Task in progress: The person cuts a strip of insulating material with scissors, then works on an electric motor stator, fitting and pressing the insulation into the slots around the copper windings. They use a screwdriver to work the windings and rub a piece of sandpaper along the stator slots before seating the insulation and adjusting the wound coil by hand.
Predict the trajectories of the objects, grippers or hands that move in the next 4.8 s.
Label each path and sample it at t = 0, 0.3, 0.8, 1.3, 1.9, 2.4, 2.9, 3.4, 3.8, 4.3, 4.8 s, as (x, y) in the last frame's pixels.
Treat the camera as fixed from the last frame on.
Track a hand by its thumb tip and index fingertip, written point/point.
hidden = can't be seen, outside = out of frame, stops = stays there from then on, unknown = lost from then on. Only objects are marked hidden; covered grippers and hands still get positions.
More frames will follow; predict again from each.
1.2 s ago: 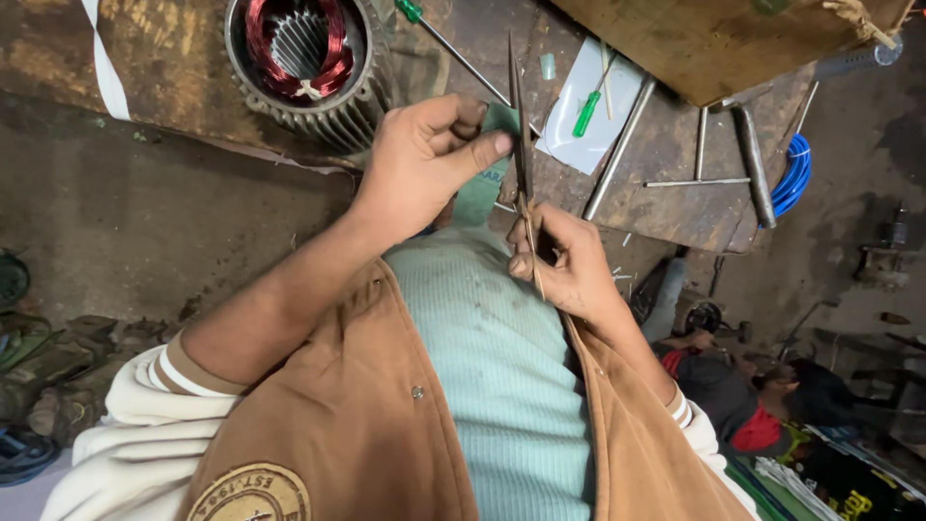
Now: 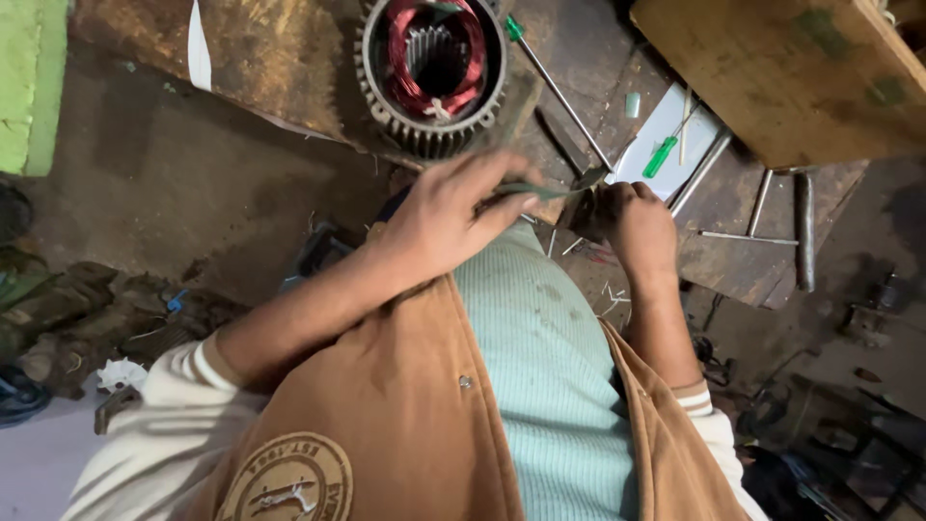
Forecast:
green insulation paper strip: (553, 190) (504, 166) (488, 104) (608, 99) (503, 156) (468, 136) (432, 114) (407, 118) (413, 116) (405, 122) hidden
motor stator with copper windings: (431, 67) (431, 67) (431, 67) (437, 64) (435, 62) (432, 47) (425, 50) (424, 53) (422, 47) (426, 59) (429, 85)
left hand: (528, 204)/(525, 179) (449, 199)/(451, 180) (431, 150)/(431, 99) (441, 152)/(480, 77) (431, 129)/(456, 84) (433, 136)/(480, 45) (397, 124)/(388, 97) (368, 94)/(383, 73) (370, 116)/(390, 95) (383, 127)/(375, 90) (381, 137)/(377, 105)
right hand: (605, 200)/(612, 188) (529, 197)/(536, 164) (538, 119)/(539, 112) (576, 131)/(592, 139) (535, 158)/(530, 147) (498, 117)/(488, 99) (489, 121)/(472, 103) (459, 131)/(438, 106) (445, 135)/(430, 101) (448, 146)/(434, 111) (439, 153)/(447, 140)

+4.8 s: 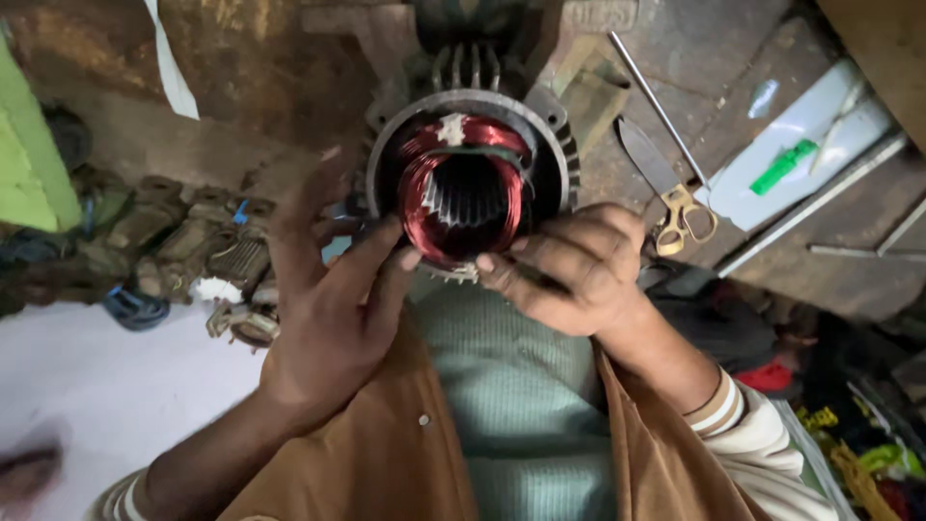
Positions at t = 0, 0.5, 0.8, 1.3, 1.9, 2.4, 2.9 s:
green insulation paper strip: hidden hidden hidden hidden hidden (509, 279) (443, 273)
motor stator with copper windings: (467, 181) (463, 184) (463, 184) (473, 181) (478, 176) (491, 185) (461, 181)
left hand: (410, 260)/(401, 223) (408, 248)/(403, 215) (406, 250)/(400, 218) (424, 244)/(401, 215) (438, 293)/(443, 270) (434, 299)/(444, 276) (376, 269)/(385, 246)
right hand: (481, 262)/(491, 272) (508, 260)/(477, 267) (520, 260)/(478, 261) (509, 264)/(509, 259) (528, 272)/(598, 185) (568, 278)/(661, 209) (552, 246)/(570, 239)

